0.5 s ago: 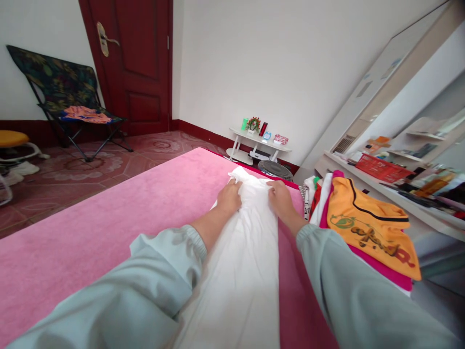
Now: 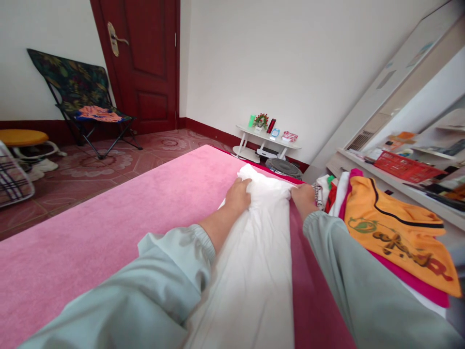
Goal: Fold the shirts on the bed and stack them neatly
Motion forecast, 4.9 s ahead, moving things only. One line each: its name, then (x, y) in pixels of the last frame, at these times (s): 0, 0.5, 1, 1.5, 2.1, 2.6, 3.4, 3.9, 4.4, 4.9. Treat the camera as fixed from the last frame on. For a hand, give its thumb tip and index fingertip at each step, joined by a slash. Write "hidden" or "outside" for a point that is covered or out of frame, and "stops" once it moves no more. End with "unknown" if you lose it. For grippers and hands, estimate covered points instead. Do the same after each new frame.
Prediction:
white T-shirt with teal lettering: (256, 252) (253, 254) (251, 257) (251, 258) (252, 257) (249, 261) outside outside (273, 292) (250, 249)
left hand: (247, 194)/(251, 180) (244, 189)/(247, 178) (247, 194)/(261, 184) (250, 189)/(258, 187) (245, 191)/(250, 186) (254, 189)/(254, 183) (155, 330)/(190, 324) unknown
right hand: (294, 189)/(294, 188) (256, 194)/(256, 187) (271, 189)/(274, 178) (277, 187)/(269, 190) (263, 190)/(266, 178) (257, 195)/(263, 183) outside unknown

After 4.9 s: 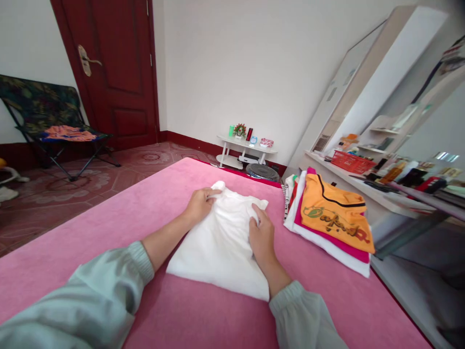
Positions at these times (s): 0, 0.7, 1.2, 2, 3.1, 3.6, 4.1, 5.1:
white T-shirt with teal lettering: (224, 242) (232, 237) (231, 238) (228, 239) (228, 225) (217, 244) (228, 256) (227, 258)
left hand: (215, 198)/(223, 191) (244, 246)/(239, 218) (243, 241)/(240, 218) (207, 266)/(214, 227) (186, 264)/(189, 255) (180, 249)/(175, 249) outside/(289, 326) (210, 197)/(209, 194)
right hand: (254, 218)/(252, 204) (257, 223)/(263, 207) (256, 220)/(254, 210) (248, 239)/(258, 220) unknown

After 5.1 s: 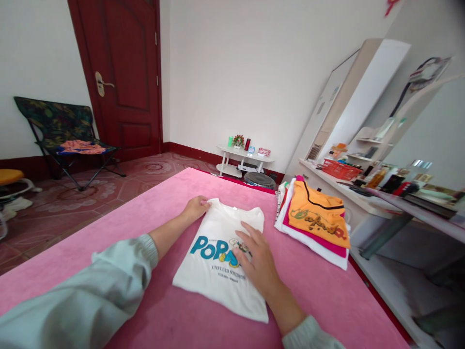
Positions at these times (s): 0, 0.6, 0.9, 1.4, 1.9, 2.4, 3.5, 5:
white T-shirt with teal lettering: (224, 254) (228, 248) (226, 250) (229, 256) (249, 247) (268, 237) hidden (336, 207)
left hand: (210, 203)/(208, 201) (219, 201)/(219, 199) (214, 214)/(211, 208) (212, 250)/(212, 241) (260, 290)/(271, 284) (222, 222)/(226, 221) (223, 229)/(228, 230) (225, 232)/(228, 233)
right hand: (235, 249)/(235, 233) (213, 278)/(207, 250) (219, 265)/(214, 247) (252, 247)/(259, 234) (252, 237)/(251, 230) (278, 231)/(276, 216) unknown

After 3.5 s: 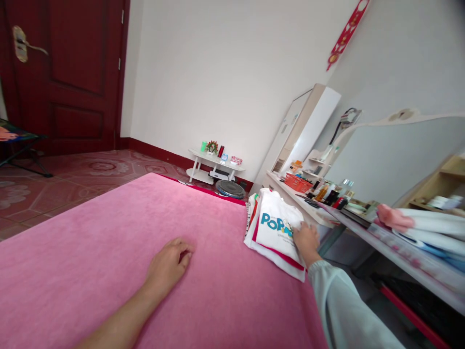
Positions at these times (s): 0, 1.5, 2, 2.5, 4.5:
white T-shirt with teal lettering: hidden (305, 234) (305, 234) (305, 234) (176, 297)
left hand: (187, 252)/(193, 253) (190, 256)/(193, 255) (190, 257)/(193, 256) (190, 257)/(194, 256) (151, 231)/(147, 219)

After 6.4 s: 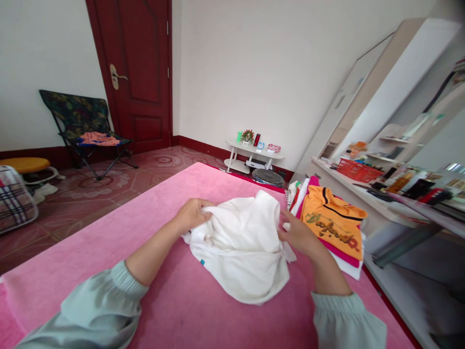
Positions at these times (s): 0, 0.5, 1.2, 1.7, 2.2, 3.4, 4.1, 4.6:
white T-shirt with teal lettering: (241, 244) (216, 223) (208, 203) (185, 192) (186, 193) (200, 197) stops
orange T-shirt with black trim: (333, 221) (333, 221) (333, 221) (333, 221) (325, 213) (207, 253) (224, 239) (219, 259)
left hand: (208, 212)/(216, 203) (190, 215)/(189, 196) (177, 174)/(173, 176) (181, 204)/(175, 200) (184, 206)/(178, 199) (197, 242)/(201, 237) (177, 157)/(176, 157) (181, 272)/(190, 246)
right hand: (274, 228)/(276, 210) (256, 248)/(255, 218) (247, 208)/(249, 209) (277, 196)/(282, 190) (327, 205)/(328, 212) (277, 222)/(277, 225) (329, 209)/(333, 212) (254, 274)/(250, 244)

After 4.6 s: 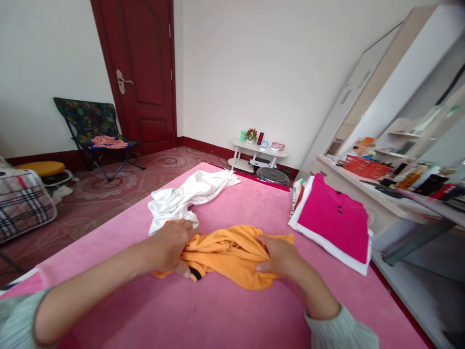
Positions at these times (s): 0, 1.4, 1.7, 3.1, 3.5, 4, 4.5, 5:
orange T-shirt with black trim: (227, 254) (191, 187) (206, 183) stops
magenta shirt: (336, 217) (327, 203) (226, 250) (226, 229) (249, 225) (227, 233) (243, 230) (239, 253)
left hand: (192, 266)/(199, 241) (189, 213)/(185, 195) (183, 185)/(189, 189) (168, 195)/(167, 194) (175, 198)/(175, 201) unknown
right hand: (260, 268)/(256, 240) (333, 196)/(329, 199) (243, 259)/(242, 266) unknown

